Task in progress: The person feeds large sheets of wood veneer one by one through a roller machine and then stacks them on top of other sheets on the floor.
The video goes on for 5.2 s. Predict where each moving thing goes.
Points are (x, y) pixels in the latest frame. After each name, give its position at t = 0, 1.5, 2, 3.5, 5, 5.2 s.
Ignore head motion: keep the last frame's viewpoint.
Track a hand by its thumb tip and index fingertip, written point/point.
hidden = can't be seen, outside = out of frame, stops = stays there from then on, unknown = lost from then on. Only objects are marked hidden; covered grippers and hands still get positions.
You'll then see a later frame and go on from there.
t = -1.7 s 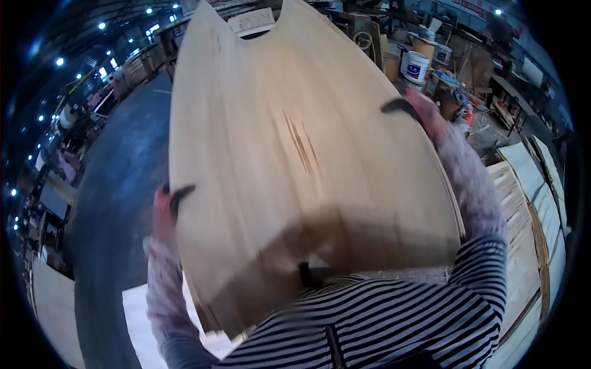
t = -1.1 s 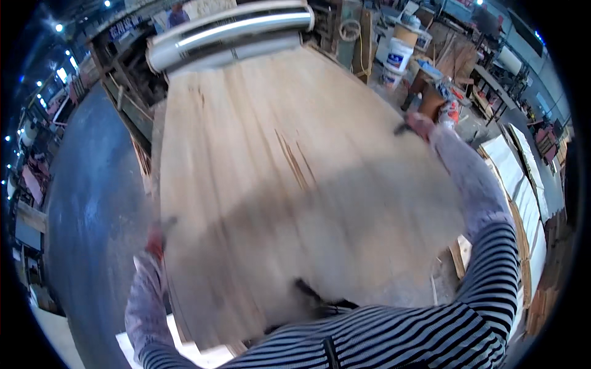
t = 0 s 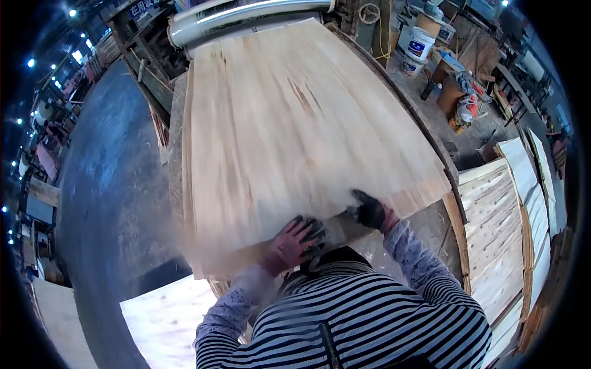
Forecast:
veneer sheet with central splits: (300, 115) (259, 25) hidden hidden hidden hidden
veneer sheet with brown streaks and grey spot: hidden (278, 109) (270, 76) (256, 27) hidden hidden
streaked veneer sheet: hidden hidden (300, 197) (285, 116) (243, 65) (243, 65)
smooth tan veneer sheet: hidden hidden hidden hidden (263, 145) (281, 111)
left hand: (310, 256)/(317, 235) (291, 244)/(285, 223) (287, 254)/(279, 235) (228, 248)/(212, 236) (195, 241)/(190, 226) (211, 263)/(204, 252)
right hand: (359, 203)/(350, 193) (351, 200)/(337, 206) (337, 129)/(325, 126) (351, 196)/(340, 203) (351, 212)/(333, 212) (350, 187)/(338, 187)

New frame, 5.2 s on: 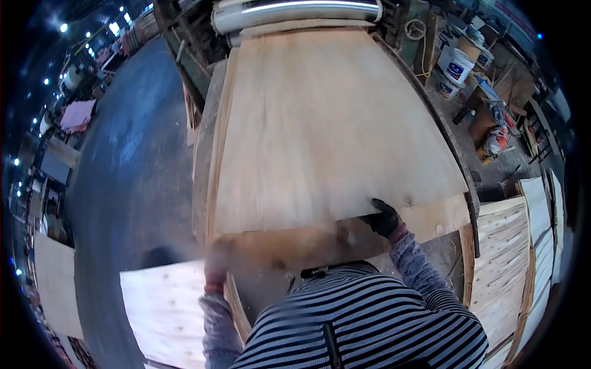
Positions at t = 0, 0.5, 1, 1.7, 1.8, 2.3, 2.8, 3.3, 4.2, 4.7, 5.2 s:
smooth tan veneer sheet: (323, 115) (318, 73) (298, 53) (298, 53) hidden hidden hidden hidden hidden hidden hidden
knotty veneer sheet with long brown mark: (309, 244) (309, 244) (315, 167) (324, 122) (322, 101) (317, 74) (292, 79) (292, 79) hidden hidden hidden
pale streaked veneer sheet: hidden hidden hidden hidden (374, 221) (374, 221) (307, 170) (315, 130) (318, 68) (308, 40) (308, 40)
pinkish tan veneer sheet: hidden hidden hidden hidden hidden hidden hidden (299, 252) (299, 252) (327, 146) (327, 101)
left hand: (225, 253)/(220, 241) (235, 271)/(234, 261) (239, 251)/(234, 240) (227, 246)/(213, 233) (239, 260)/(220, 245) (217, 259)/(214, 248) (228, 243)/(221, 228) (217, 254)/(214, 242) (235, 262)/(234, 253) (217, 224)/(221, 215) (235, 259)/(216, 243)
right hand: (377, 201)/(365, 199) (356, 124)/(349, 119) (357, 187)/(342, 187) (369, 204)/(368, 192) (365, 182)/(366, 169) (358, 116)/(354, 110) (356, 219)/(339, 223) (375, 215)/(366, 208) (346, 121)/(339, 124) (370, 227)/(351, 228) (378, 171)/(371, 167)

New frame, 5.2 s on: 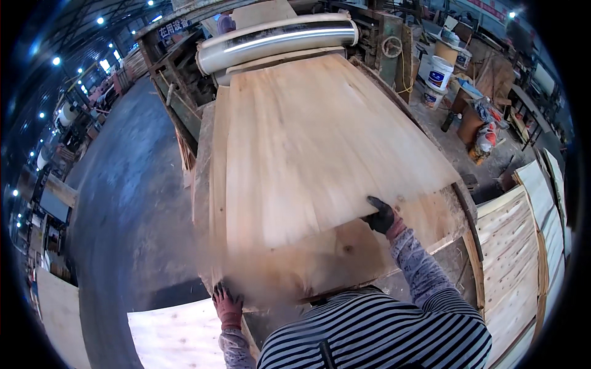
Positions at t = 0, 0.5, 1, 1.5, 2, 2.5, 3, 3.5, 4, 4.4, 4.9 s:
pinkish tan veneer sheet: (314, 138) (300, 108) (297, 102) (297, 102) hidden hidden hidden hidden hidden hidden hidden
veneer sheet with small dark knots: (332, 258) (332, 258) (316, 201) (307, 168) (307, 129) (311, 104) (271, 119) (271, 119) hidden hidden hidden
tan veneer sheet with reddish splits: hidden hidden hidden (300, 287) (300, 287) (300, 287) (293, 204) (307, 168) (311, 123) (301, 111) hidden
smooth cream veneer sheet: hidden hidden hidden hidden hidden hidden (322, 229) (322, 229) (322, 229) (322, 229) (310, 220)
left hand: (241, 297)/(222, 283) (230, 301)/(225, 291) (227, 264)/(223, 256) (217, 282)/(213, 269) (205, 218)/(200, 210) (225, 288)/(218, 278) (192, 283)/(184, 256) (223, 276)/(215, 259) (243, 289)/(230, 282) (234, 295)/(227, 291) (230, 285)/(230, 280)
right hand: (371, 199)/(364, 196) (344, 149)/(340, 147) (349, 239)/(333, 244) (361, 248)/(352, 240) (356, 187)/(344, 184) (349, 149)/(342, 149) (361, 283)/(339, 296) (364, 241)/(357, 236) (357, 175)/(351, 169) (338, 154)/(330, 157) (360, 294)/(348, 295)

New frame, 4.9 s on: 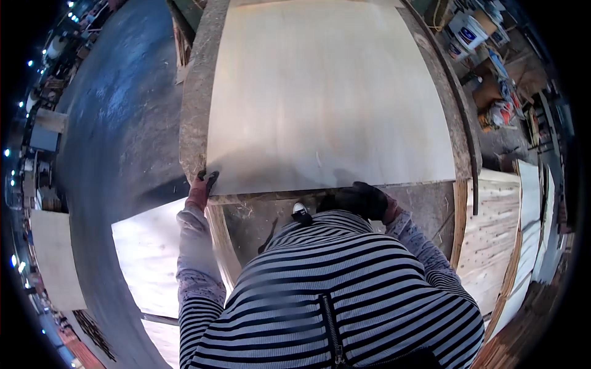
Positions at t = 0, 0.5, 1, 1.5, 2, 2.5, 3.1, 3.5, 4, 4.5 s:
smooth cream veneer sheet: (319, 92) (333, 86) (329, 48) (338, 20) outside outside hidden hidden hidden hidden
bundle of whitish veneer sheets: (152, 260) (152, 260) (152, 260) (152, 260) (152, 260) (152, 260) (152, 260) (152, 260) (184, 305) (173, 319)
left hand: (213, 173)/(213, 168) (216, 170)/(216, 162) (197, 169)/(193, 152) (210, 135)/(210, 129) (222, 139)/(219, 130) (262, 219)/(265, 208) (230, 293)/(231, 288) (265, 318)/(266, 313) (230, 324)/(229, 324) (206, 356)/(206, 349)
right hand: (355, 201)/(341, 199) (321, 194)/(312, 183) (353, 187)/(345, 179) (374, 135)/(364, 129) (356, 63)/(346, 62) (267, 167)/(254, 173) (213, 280)/(214, 282) (247, 273)/(247, 278) (229, 284)/(237, 284) (211, 312)/(206, 307)

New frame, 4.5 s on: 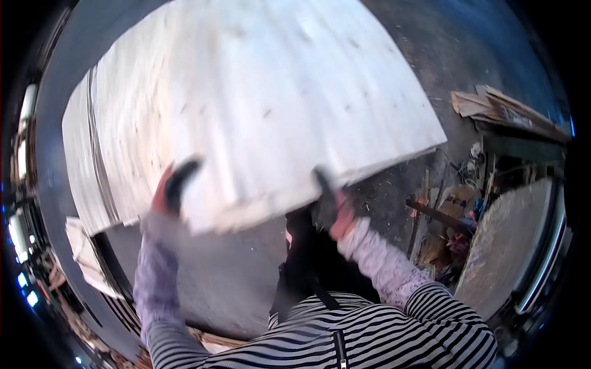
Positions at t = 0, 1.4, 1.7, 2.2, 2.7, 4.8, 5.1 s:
bundle of whitish veneer sheets: (286, 106) (389, 213) (537, 257) (500, 334) (491, 340) (495, 326) (500, 326)
left hand: (182, 175)/(196, 164) (150, 236)/(149, 213) (172, 295)/(166, 223) (511, 296)/(514, 277) (530, 264)/(527, 248) (461, 268)/(461, 261) (485, 281)/(486, 275)
right hand: (315, 196)/(316, 177) (485, 229)/(476, 221) (487, 301)/(484, 296) outside outside/(412, 368) (407, 355)/(403, 349) (426, 355)/(425, 349)

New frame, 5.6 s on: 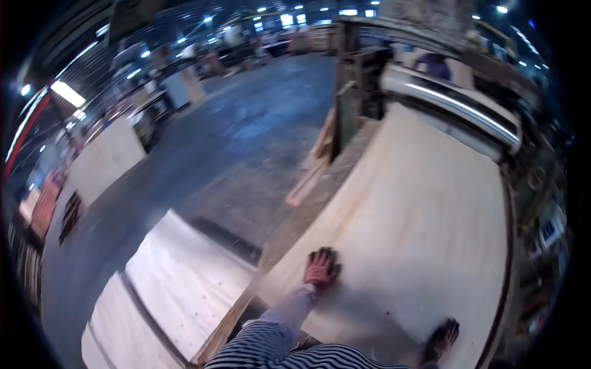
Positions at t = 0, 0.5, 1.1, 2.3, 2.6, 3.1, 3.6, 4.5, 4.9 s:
left hand: (338, 268)/(332, 251) (335, 268)/(330, 252) (313, 267)/(310, 252) (299, 276)/(297, 258) outside outside (289, 269)/(302, 249) (264, 269)/(266, 255) (273, 286)/(272, 276)
right hand: (441, 330)/(450, 322) (440, 325)/(448, 317) (440, 324)/(451, 315) (437, 327)/(449, 317) (442, 327)/(455, 317) (443, 326)/(455, 316) (452, 326)/(458, 319) (405, 347)/(400, 337) (402, 337)/(398, 329)

